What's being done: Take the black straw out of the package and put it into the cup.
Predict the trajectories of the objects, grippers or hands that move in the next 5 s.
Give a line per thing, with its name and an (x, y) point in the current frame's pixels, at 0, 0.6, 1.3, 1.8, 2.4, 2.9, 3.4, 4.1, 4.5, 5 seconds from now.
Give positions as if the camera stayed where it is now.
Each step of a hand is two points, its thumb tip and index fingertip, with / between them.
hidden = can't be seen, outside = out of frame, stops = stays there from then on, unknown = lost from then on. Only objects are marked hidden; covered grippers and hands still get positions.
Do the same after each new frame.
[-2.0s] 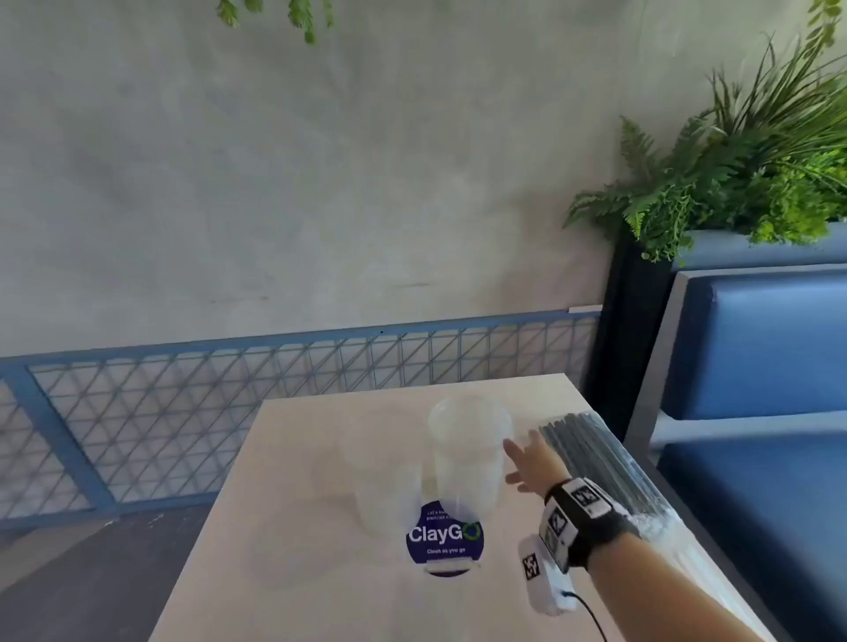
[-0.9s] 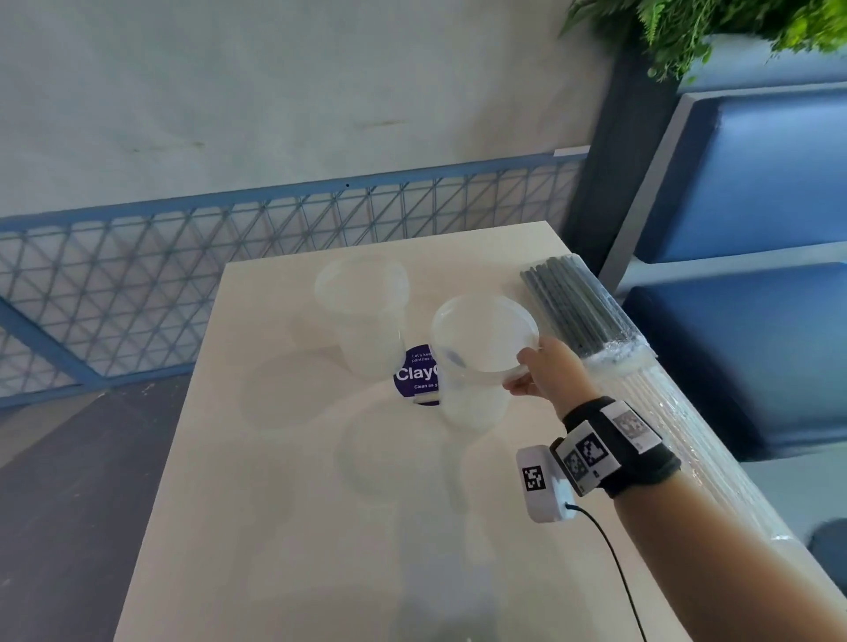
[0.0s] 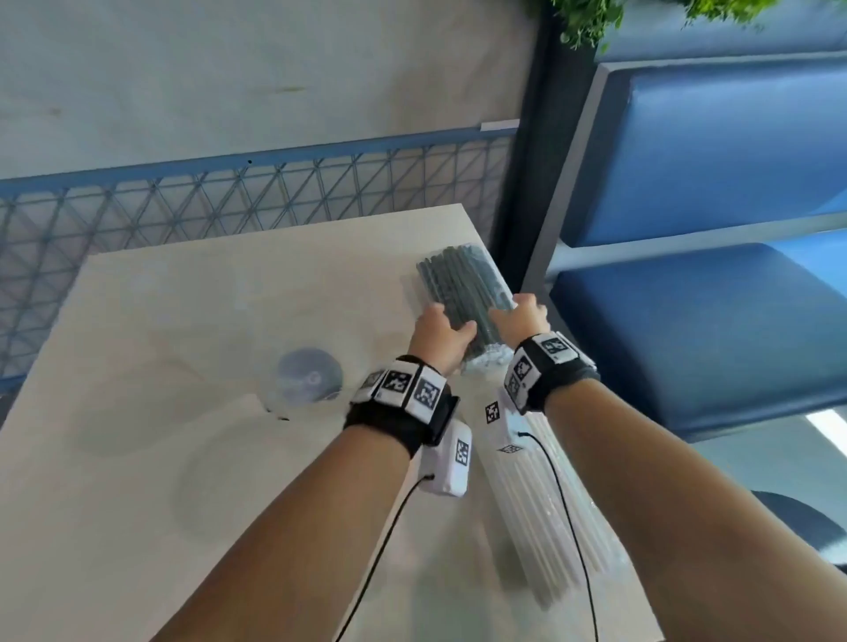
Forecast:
clear plastic package for black straws: (466, 299) (460, 283) (555, 313) (357, 453) (198, 498) (210, 489) (197, 494) (181, 492) (195, 464) (185, 469)
bunch of wrapped black straws: hidden hidden hidden hidden hidden hidden hidden hidden (189, 406) (181, 379)
left hand: (476, 319)/(447, 308) (485, 332)/(452, 336) (527, 441)/(495, 349) (310, 487)/(280, 378) (208, 534)/(164, 449) (230, 516)/(195, 442) (190, 565)/(179, 455) (203, 538)/(166, 450) (193, 520)/(159, 445) (193, 508)/(160, 430)
right hand: (493, 309)/(515, 300) (493, 323)/(506, 322) (508, 363)/(509, 344) (362, 550)/(370, 463) (237, 450)/(250, 434) (246, 421)/(209, 421) (219, 399)/(186, 386) (174, 452)/(169, 449) (217, 355)/(220, 345) (122, 403)/(143, 386)

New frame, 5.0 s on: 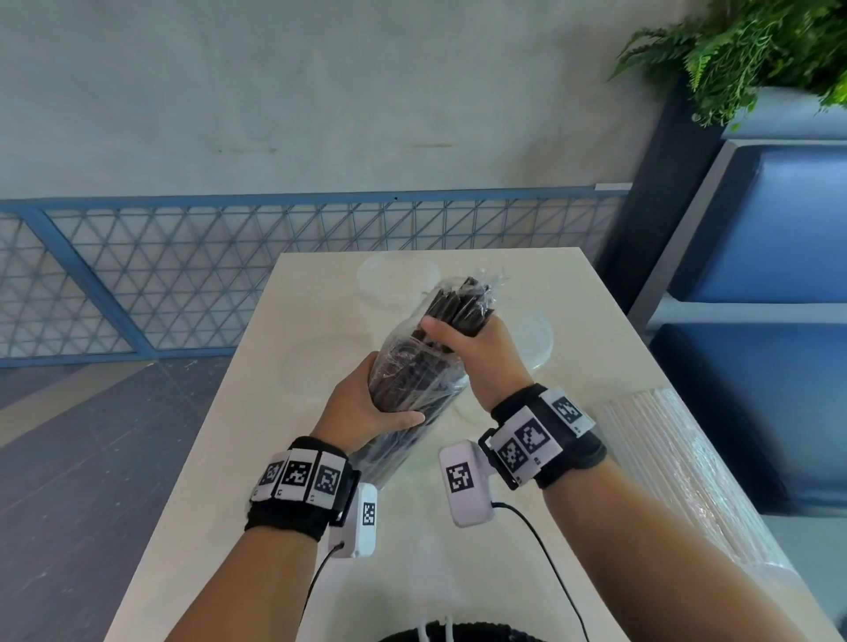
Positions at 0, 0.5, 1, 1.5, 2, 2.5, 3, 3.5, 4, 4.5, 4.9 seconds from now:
clear plastic package for black straws: (410, 394) (407, 383) (404, 380) (402, 384) (408, 387) (398, 375) (400, 364) (406, 357) (403, 372) (409, 391) (401, 383)
bunch of wrapped black straws: (457, 315) (453, 260) (460, 235) (490, 222) (493, 220) (586, 197) (529, 264) (487, 316) stops
left hand: (425, 417)/(404, 360) (424, 404)/(404, 352) (428, 387)/(404, 345) (419, 382)/(396, 353) (425, 378)/(404, 349) (406, 368)/(389, 351) (408, 364)/(391, 344) (416, 367)/(398, 344) (421, 422)/(397, 360) (414, 421)/(403, 376) (417, 400)/(397, 354)
right hand: (424, 322)/(427, 317) (417, 315)/(413, 293) (426, 275)/(430, 270) (450, 252)/(457, 254) (425, 282)/(432, 278) (522, 220)/(524, 222) (490, 290)/(512, 283) (457, 279)/(488, 250) (395, 394)/(429, 332) (398, 421)/(423, 387) (433, 346)/(444, 320)

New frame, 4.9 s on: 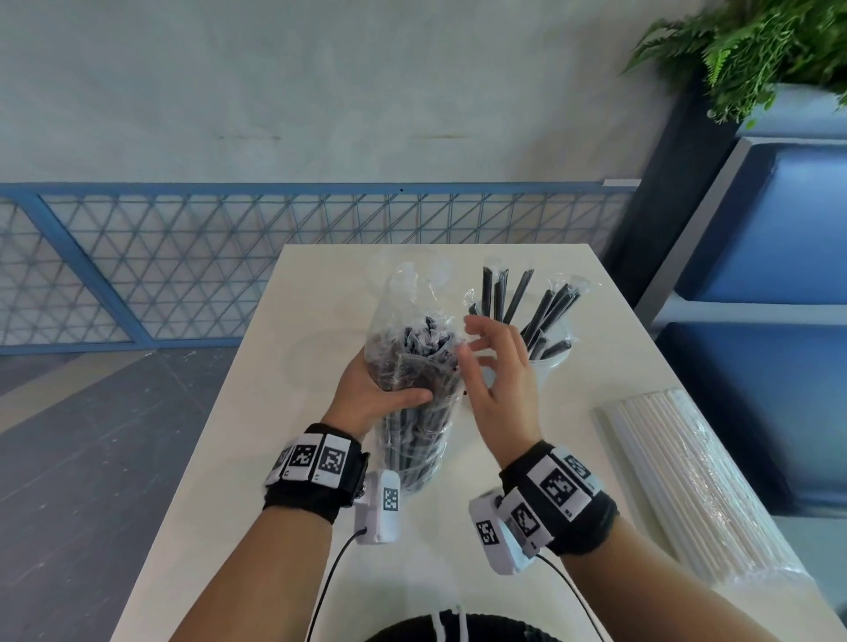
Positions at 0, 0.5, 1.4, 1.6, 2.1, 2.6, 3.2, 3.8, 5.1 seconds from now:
bunch of wrapped black straws: hidden hidden hidden hidden (450, 354) (452, 343) (482, 311) (508, 290) (648, 176)
left hand: (434, 400)/(412, 351) (435, 396)/(400, 338) (433, 413)/(403, 349) (432, 415)/(403, 349) (430, 420)/(403, 344) (432, 403)/(402, 345) (435, 405)/(409, 344) (444, 409)/(413, 347) (426, 382)/(394, 338)
right hand: (454, 345)/(464, 318) (441, 358)/(459, 326) (437, 360)/(453, 329) (434, 352)/(450, 337) (430, 359)/(449, 332) (435, 334)/(443, 331) (434, 325)/(442, 317) (442, 328)/(458, 317) (550, 237)/(562, 238)

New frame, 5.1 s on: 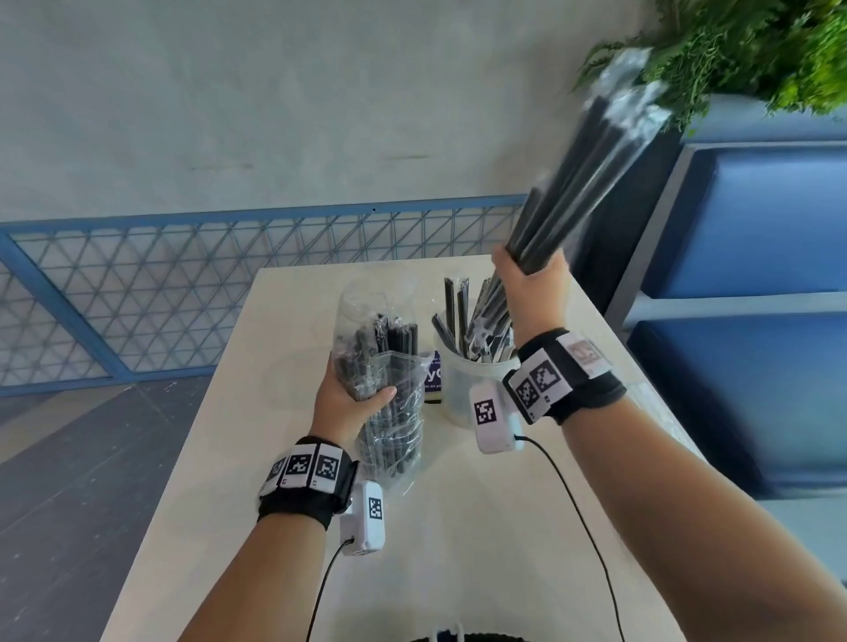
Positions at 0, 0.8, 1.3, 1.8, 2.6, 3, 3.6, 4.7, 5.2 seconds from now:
clear plastic package for black straws: (384, 394) (390, 395) (392, 393) (386, 403) (391, 413) (396, 404) (400, 397) (399, 391) (405, 387)
bunch of wrapped black straws: (572, 185) (491, 305) (484, 318) (484, 318) (484, 318) hidden hidden hidden hidden
bunch of wrapped black straws: hidden hidden hidden hidden (417, 371) (442, 331) (467, 304) (552, 245) (494, 288)
left hand: (394, 392)/(362, 351) (400, 399)/(368, 357) (402, 400)/(374, 362) (400, 414)/(385, 377) (398, 413)/(392, 390) (405, 412)/(396, 393) (410, 398)/(403, 378) (403, 395)/(391, 378) (410, 387)/(398, 368)
right hand: (497, 246)/(509, 246) (461, 306)/(478, 297) (478, 291)/(470, 280) (401, 377)/(414, 334) (394, 386)/(406, 372) (423, 312)/(436, 305) (434, 313)/(447, 306) (512, 244)/(536, 237) (464, 308)/(485, 292)

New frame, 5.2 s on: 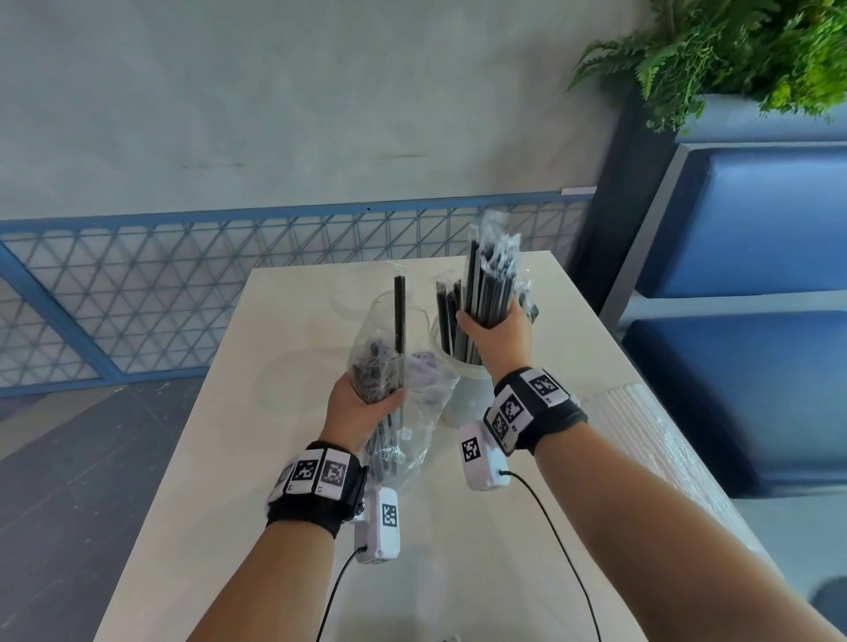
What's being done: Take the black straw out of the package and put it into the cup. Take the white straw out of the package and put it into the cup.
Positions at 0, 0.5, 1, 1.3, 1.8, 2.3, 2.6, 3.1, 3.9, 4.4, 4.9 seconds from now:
clear plastic package for black straws: (400, 390) (396, 387) (388, 390) (385, 405) (395, 417) (403, 418) (397, 420) (382, 395) (388, 382) (392, 383) (396, 387)
bunch of wrapped black straws: (490, 291) (479, 314) (479, 314) (479, 314) (479, 314) hidden hidden hidden hidden hidden hidden
bunch of wrapped black straws: hidden hidden hidden (393, 388) (413, 391) (438, 332) (462, 303) (519, 229) (491, 272) (505, 292) (492, 311)
left hand: (405, 391)/(393, 371) (403, 388)/(390, 368) (399, 395)/(391, 377) (413, 433)/(393, 371) (413, 429)/(414, 410) (423, 422)/(419, 403) (421, 425)/(413, 399) (387, 380)/(385, 379) (395, 370)/(396, 369) (398, 371)/(399, 367) (404, 371)/(406, 373)
right hand: (460, 310)/(481, 294) (460, 267)/(464, 220) (421, 325)/(406, 322) (391, 412)/(392, 364) (379, 397)/(393, 381) (403, 328)/(421, 318) (422, 299)/(437, 296) (476, 230)/(513, 218) (459, 283)/(502, 253) (480, 279)/(521, 250) (480, 300)/(473, 290)

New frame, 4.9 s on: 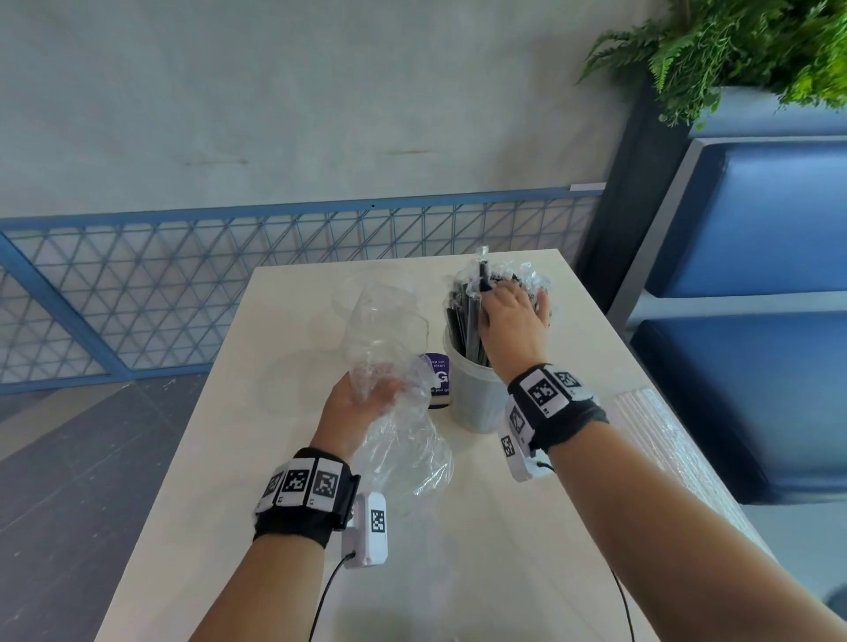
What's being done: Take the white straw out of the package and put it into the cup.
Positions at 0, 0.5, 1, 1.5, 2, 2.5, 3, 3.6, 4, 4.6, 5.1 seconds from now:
clear plastic package for black straws: (396, 397) (345, 388) (340, 459) (295, 457) (283, 473) (299, 481) (299, 481) (320, 462) stops
left hand: (405, 378)/(407, 380) (300, 375)/(330, 361) (271, 411)/(266, 417) (195, 443)/(213, 449) (288, 460)/(282, 409) (309, 523)/(276, 442) (294, 517)/(254, 427) (483, 361)/(443, 296) (515, 336)/(483, 279) (526, 297)/(494, 246) (515, 353)/(474, 268)
right hand: (484, 303)/(477, 292) (449, 414)/(447, 403) (412, 423)/(404, 429) (357, 405)/(378, 360) (338, 503)/(350, 446) (351, 533)/(363, 445) (373, 540)/(381, 434) (502, 353)/(563, 292) (495, 321)/(522, 266) (513, 290)/(517, 253) (501, 324)/(534, 266)

